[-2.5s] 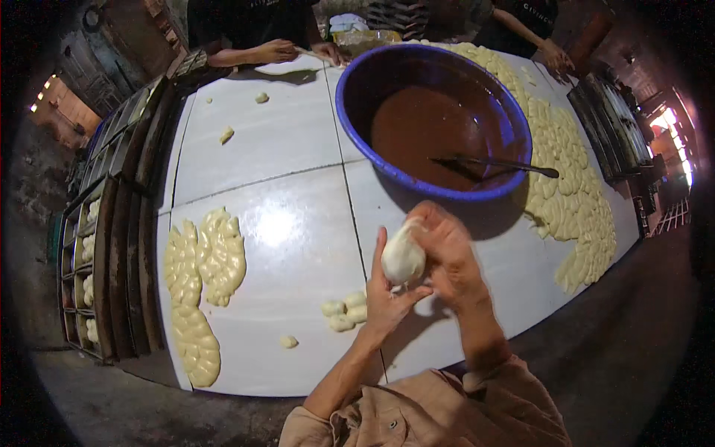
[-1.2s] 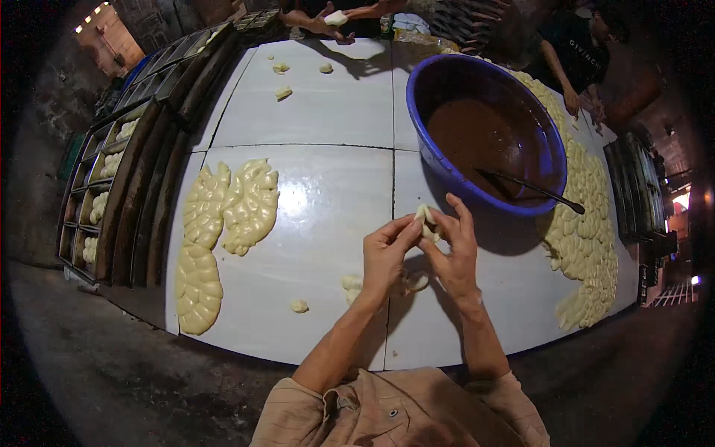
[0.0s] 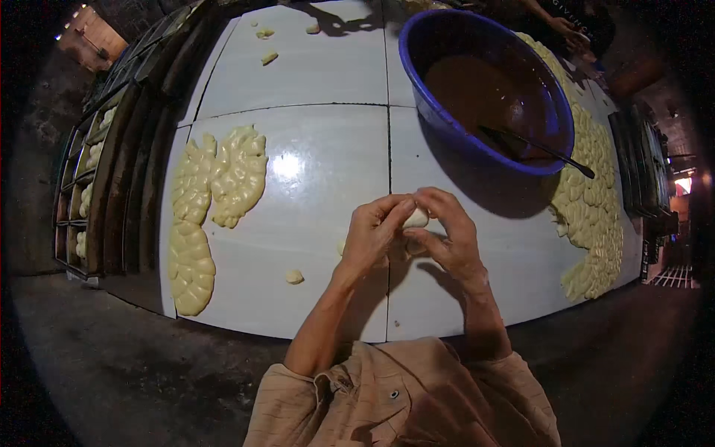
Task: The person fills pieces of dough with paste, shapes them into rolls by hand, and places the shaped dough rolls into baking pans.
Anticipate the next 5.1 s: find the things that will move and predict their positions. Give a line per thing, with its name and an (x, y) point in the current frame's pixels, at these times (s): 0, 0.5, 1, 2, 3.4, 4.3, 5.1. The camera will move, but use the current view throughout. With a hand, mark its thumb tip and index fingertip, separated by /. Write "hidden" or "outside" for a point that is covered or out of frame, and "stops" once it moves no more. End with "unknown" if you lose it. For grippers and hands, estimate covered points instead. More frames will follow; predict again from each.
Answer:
filled dough roll: (416, 216) (422, 245) (422, 251) hidden hidden hidden hidden
bunch of dough rolls: (343, 248) (343, 248) (410, 248) (357, 260) (73, 243) (77, 241) (63, 244)
left hand: (410, 203)/(413, 196) (405, 263)/(407, 224) (402, 273)/(404, 213) (352, 271)/(346, 247) (66, 236)/(63, 222) (69, 250)/(67, 236) (60, 247)/(56, 234)
right hand: (414, 219)/(419, 195) (429, 238)/(425, 230) (417, 259)/(424, 221) (378, 259)/(381, 240) (75, 230)/(77, 223) (64, 224)/(67, 221) (87, 146)/(97, 136)

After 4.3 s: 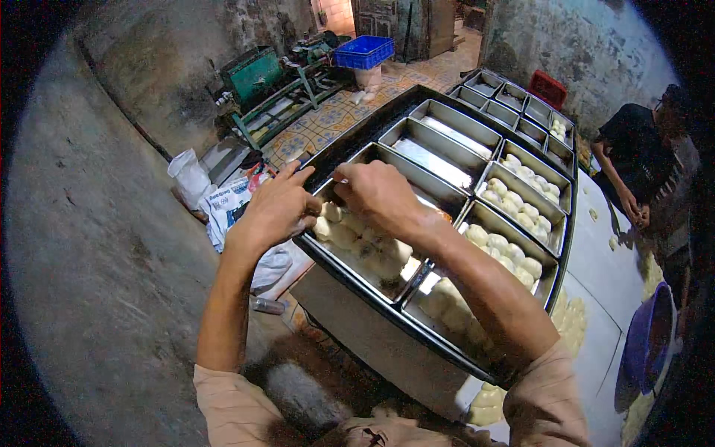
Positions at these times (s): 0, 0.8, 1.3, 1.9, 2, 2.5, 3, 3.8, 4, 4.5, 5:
bunch of dough rolls: (355, 237) (383, 248) stops
left hand: (306, 221)/(317, 199) (297, 203)/(300, 175) (498, 394)/(499, 373) (533, 377)/(533, 360) (534, 377)/(537, 361) (575, 409)/(578, 398) outside/(591, 445) (612, 442)/(612, 429) (617, 438)/(611, 429) (617, 435)/(614, 436) (604, 443)/(603, 440)
right hand: (346, 188)/(348, 187) (603, 254)/(596, 244) (583, 361)/(579, 359) (580, 371)/(573, 371) (580, 382)/(573, 383) (594, 434)/(587, 435) unknown

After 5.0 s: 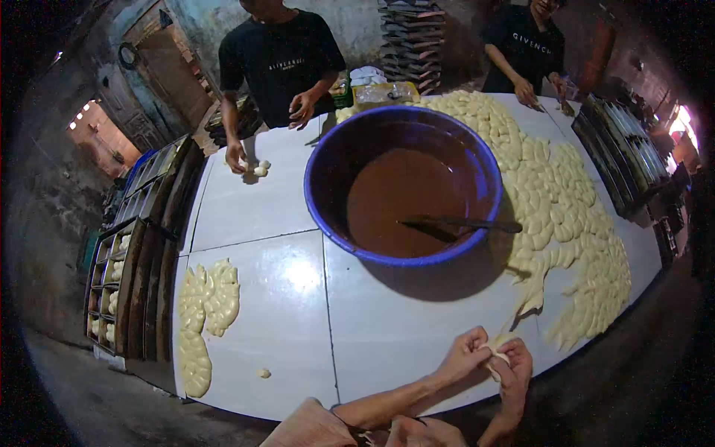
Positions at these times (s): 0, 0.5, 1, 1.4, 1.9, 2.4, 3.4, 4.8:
piece of dough: (499, 345) (318, 335) (312, 335) (315, 334) (317, 341) (408, 316) (350, 321) (356, 316)
piece of dough: hidden hidden hidden hidden hidden (298, 344) (278, 337) (278, 337)
left hand: (489, 349)/(480, 348) (296, 328)/(287, 329) (280, 338)/(273, 326) (311, 338)/(299, 313) (314, 345)/(312, 327) (325, 344)/(317, 314) (327, 310)/(331, 293) (342, 318)/(341, 294)
right hand: (493, 357)/(502, 348) (339, 337)/(348, 325) (336, 341)/(353, 325) (319, 333)/(323, 314) (323, 345)/(324, 331) (407, 312)/(414, 286) (347, 320)/(350, 309) (349, 315)/(348, 311)

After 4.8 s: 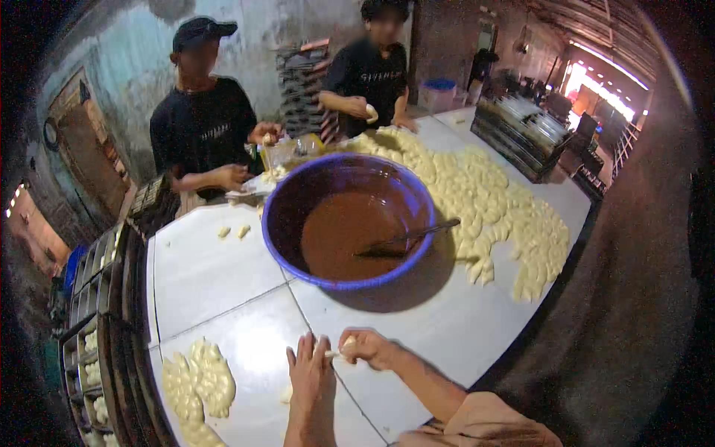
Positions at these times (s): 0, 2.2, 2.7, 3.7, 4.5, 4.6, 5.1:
piece of dough: (349, 346) (348, 265) (323, 343) (321, 374) (325, 419) stops
piece of dough: (287, 394) (287, 394) (287, 394) (287, 394) (287, 394) (294, 394) (305, 385)
left hand: (332, 358)/(323, 337) (344, 368)/(341, 356) (312, 345)/(323, 337) (319, 372)/(319, 361) (293, 411)/(274, 393) (298, 402)/(275, 375) (302, 398)/(296, 386)
right hand: (343, 347)/(339, 346) (343, 259)/(346, 262) (334, 328)/(328, 323) (325, 367)/(323, 358) (327, 413)/(325, 395) (317, 400)/(315, 377) (315, 375)/(308, 373)

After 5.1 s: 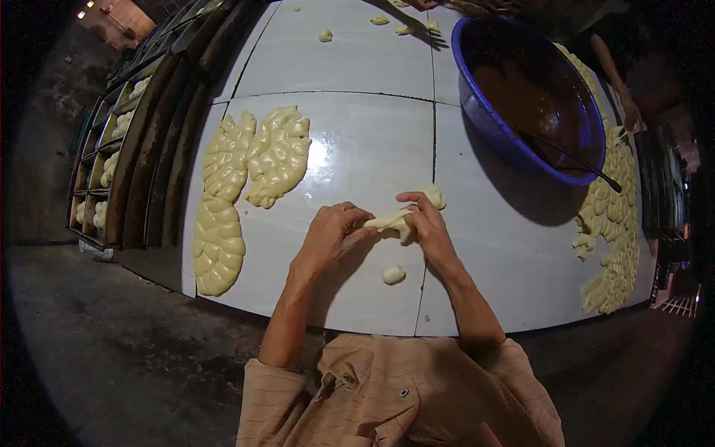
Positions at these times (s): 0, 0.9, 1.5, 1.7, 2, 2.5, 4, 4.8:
piece of dough: (393, 221) (416, 226) (420, 213) (416, 221) (427, 213) (528, 139) (515, 111) (393, 186)
piece of dough: hidden (387, 213) (372, 210) stops
left hand: (372, 233)/(373, 215) (392, 221)/(396, 202) (412, 216)/(414, 214) (408, 221)/(408, 213) (435, 234)/(411, 173) (458, 233)/(433, 181) (457, 199)/(456, 186) (392, 186)/(391, 175)
right hand: (406, 216)/(399, 209) (419, 221)/(421, 219) (425, 208)/(433, 191) (423, 214)/(426, 196) (429, 214)/(432, 198) (540, 128)/(534, 125) (517, 85)/(512, 88) (398, 197)/(405, 173)

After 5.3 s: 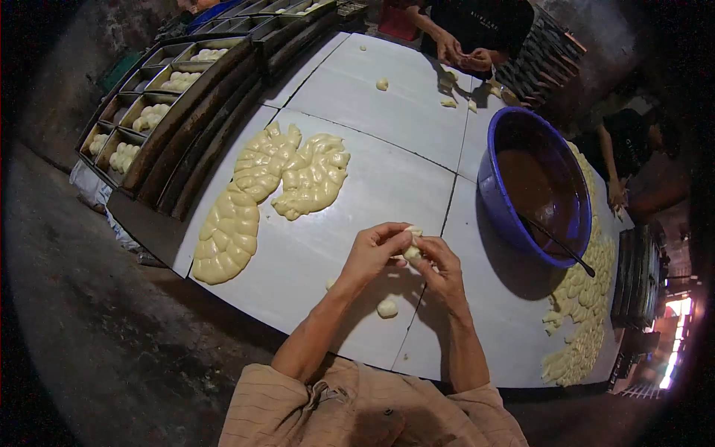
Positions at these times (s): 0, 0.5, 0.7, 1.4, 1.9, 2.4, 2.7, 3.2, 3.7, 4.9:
piece of dough: (412, 246) (415, 262) (404, 261) (387, 304) (366, 297) (366, 297) (366, 297) hidden hidden hidden
piece of dough: (386, 250) (386, 250) (386, 250) (386, 250) (393, 251) (414, 260) (441, 267) (513, 202) (515, 213) (424, 237)
left hand: (410, 234)/(411, 227) (411, 256)/(420, 247) (405, 256)/(406, 251) (388, 318)/(388, 288) (382, 304)/(363, 255) (409, 259)/(400, 233) (457, 278)/(436, 222) (413, 263)/(411, 243) (420, 270)/(419, 253) (426, 225)/(425, 218)
right hand: (414, 258)/(412, 239) (420, 248)/(425, 254) (412, 248)/(413, 252) (399, 298)/(396, 291) (391, 248)/(392, 235) (412, 263)/(412, 255) (451, 257)/(445, 245) (508, 203)/(507, 198) (511, 204)/(508, 204) (419, 236)/(418, 232)

